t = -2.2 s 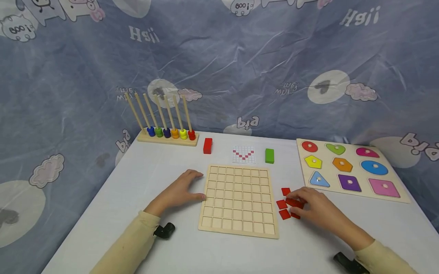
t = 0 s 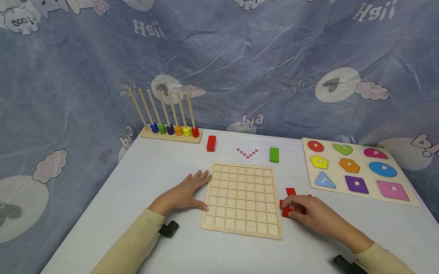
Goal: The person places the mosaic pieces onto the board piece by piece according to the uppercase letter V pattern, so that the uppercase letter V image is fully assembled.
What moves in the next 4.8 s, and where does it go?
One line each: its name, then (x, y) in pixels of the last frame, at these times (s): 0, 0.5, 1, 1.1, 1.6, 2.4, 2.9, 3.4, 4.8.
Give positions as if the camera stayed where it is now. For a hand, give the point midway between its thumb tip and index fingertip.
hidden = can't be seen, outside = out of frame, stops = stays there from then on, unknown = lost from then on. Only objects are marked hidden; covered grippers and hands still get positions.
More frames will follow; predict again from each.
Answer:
red square mosaic tile: (287, 212) (279, 206) (267, 205) (263, 206) (251, 210) (242, 214) stops
right hand: (291, 213) (283, 205) (271, 205) (268, 206) (255, 209) (246, 214) stops

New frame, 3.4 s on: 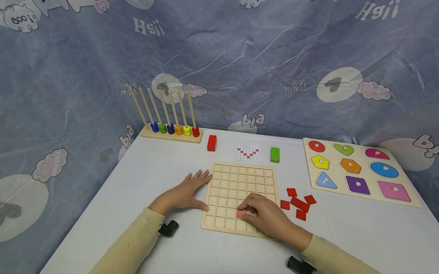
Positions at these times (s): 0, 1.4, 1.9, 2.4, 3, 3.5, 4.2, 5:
right hand: (244, 216) (244, 215) (247, 214) (258, 213) (276, 209) (286, 205) stops

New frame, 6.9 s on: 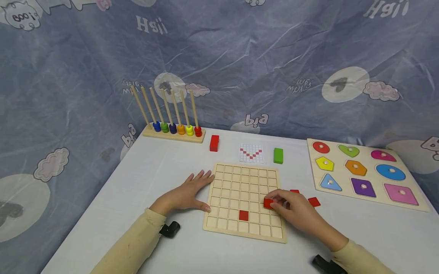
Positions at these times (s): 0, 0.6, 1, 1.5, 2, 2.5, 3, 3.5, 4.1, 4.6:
red square mosaic tile: (268, 203) (255, 204) (247, 205) (239, 204) (235, 204) stops
right hand: (273, 204) (260, 205) (251, 204) (243, 204) (240, 205) (239, 205) (238, 204) (238, 205) (238, 204) (244, 205)

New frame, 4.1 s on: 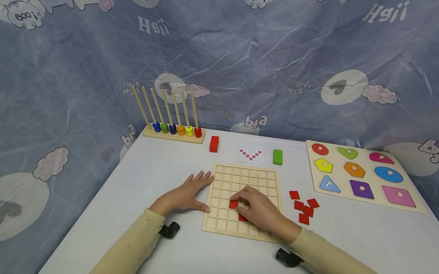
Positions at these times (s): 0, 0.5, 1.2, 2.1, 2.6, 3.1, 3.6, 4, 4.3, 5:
red square mosaic tile: (304, 219) (304, 219) (304, 219) (304, 219) (304, 219) (303, 218) (304, 218) (303, 218) (301, 215) (290, 208)
right hand: (238, 205) (244, 206) (260, 210) (291, 213) (305, 219) (306, 220) (306, 222) (305, 222) (304, 216) (297, 208)

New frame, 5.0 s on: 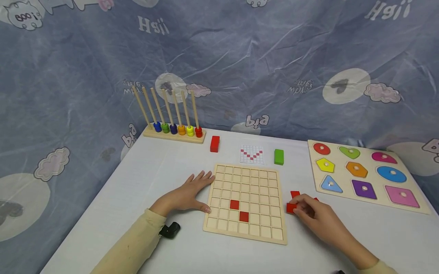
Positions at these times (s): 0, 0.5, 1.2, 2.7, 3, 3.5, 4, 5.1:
red square mosaic tile: (292, 209) (280, 205) (264, 201) (234, 194) (231, 194) (228, 193) stops
right hand: (298, 209) (286, 205) (270, 202) (239, 194) (236, 194) (233, 194) (231, 194) (230, 194)

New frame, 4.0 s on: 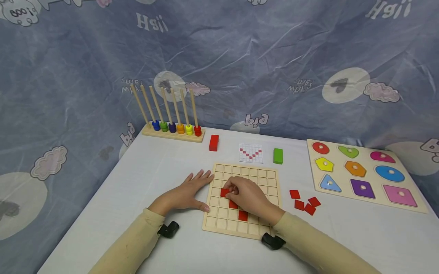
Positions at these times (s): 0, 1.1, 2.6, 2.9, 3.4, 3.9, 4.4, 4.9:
right hand: (231, 193) (229, 193) (235, 195) (241, 198) (254, 204) (270, 206) (289, 206) (303, 206)

